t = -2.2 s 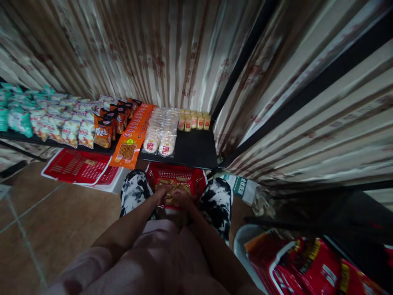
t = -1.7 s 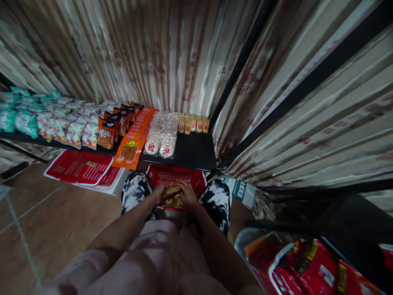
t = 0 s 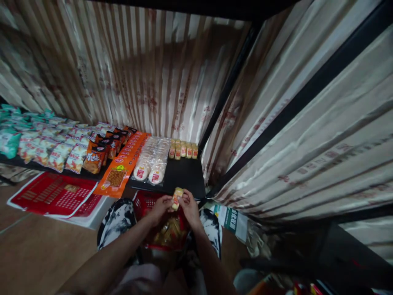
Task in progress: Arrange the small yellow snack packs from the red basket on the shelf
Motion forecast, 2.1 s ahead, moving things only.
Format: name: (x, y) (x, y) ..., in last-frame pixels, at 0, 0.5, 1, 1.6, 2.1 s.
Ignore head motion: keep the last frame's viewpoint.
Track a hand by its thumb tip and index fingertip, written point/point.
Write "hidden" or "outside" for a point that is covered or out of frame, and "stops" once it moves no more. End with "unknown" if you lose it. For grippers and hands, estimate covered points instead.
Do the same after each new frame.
small yellow snack pack: (177, 198) (181, 184) (184, 177) (185, 168) (185, 162)
left hand: (175, 201)/(174, 200) (179, 188)/(178, 187) (178, 181)/(181, 180) (182, 173)/(184, 171) (183, 168)/(183, 165)
right hand: (178, 197)/(182, 191) (183, 189)/(184, 184) (185, 182)/(186, 177) (185, 176)/(187, 169) (185, 170)/(188, 164)

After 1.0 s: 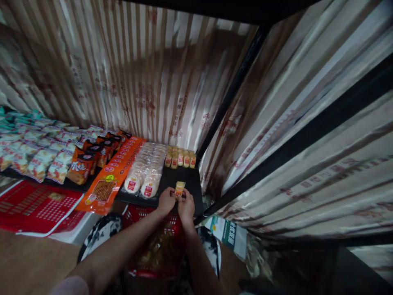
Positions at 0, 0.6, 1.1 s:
small yellow snack pack: (179, 189) (181, 180) (182, 172)
left hand: (173, 194)/(176, 193) (178, 186)/(180, 183) (179, 179)/(179, 175)
right hand: (181, 196)/(182, 189) (181, 188)/(183, 180) (182, 181)/(184, 173)

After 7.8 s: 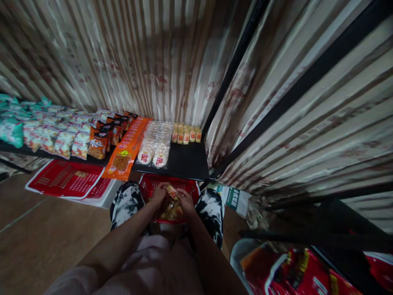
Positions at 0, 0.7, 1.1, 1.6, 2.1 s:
small yellow snack pack: (172, 193) (177, 187) (181, 182) (185, 174) (189, 163)
right hand: (175, 192)/(176, 191) (182, 188)/(182, 187) (182, 186)/(182, 183) (184, 179)/(187, 176) (188, 167)/(190, 165)

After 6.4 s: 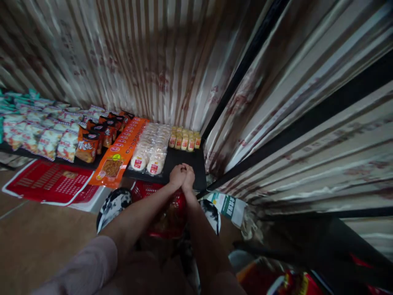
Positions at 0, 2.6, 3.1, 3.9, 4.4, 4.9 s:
small yellow snack pack: hidden hidden (159, 211) (165, 202) stops
right hand: (184, 171)/(182, 165) (163, 212)/(161, 215) unknown

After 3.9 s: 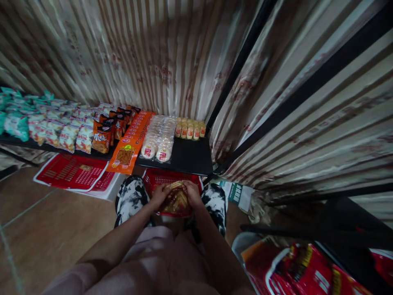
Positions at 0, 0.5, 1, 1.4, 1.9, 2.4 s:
small yellow snack pack: (175, 186) (176, 186) (177, 183) (181, 178) (183, 171) (188, 164)
left hand: (173, 187)/(172, 187) (171, 182)/(173, 189) (174, 175)/(175, 183) (180, 173)/(178, 176) (182, 167)/(180, 171) (185, 161)/(185, 164)
right hand: (183, 181)/(182, 183) (183, 179)/(182, 181) (181, 178)/(180, 177) (186, 177)/(185, 177) (188, 176)/(185, 176) (186, 172)/(187, 166)

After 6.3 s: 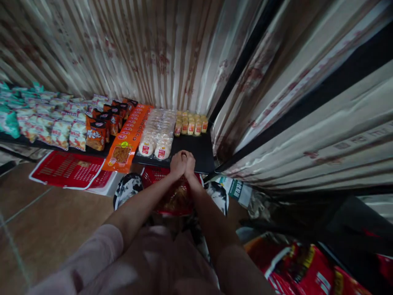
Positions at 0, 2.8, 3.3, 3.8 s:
right hand: (184, 157)/(179, 153) (160, 195)/(160, 193) unknown

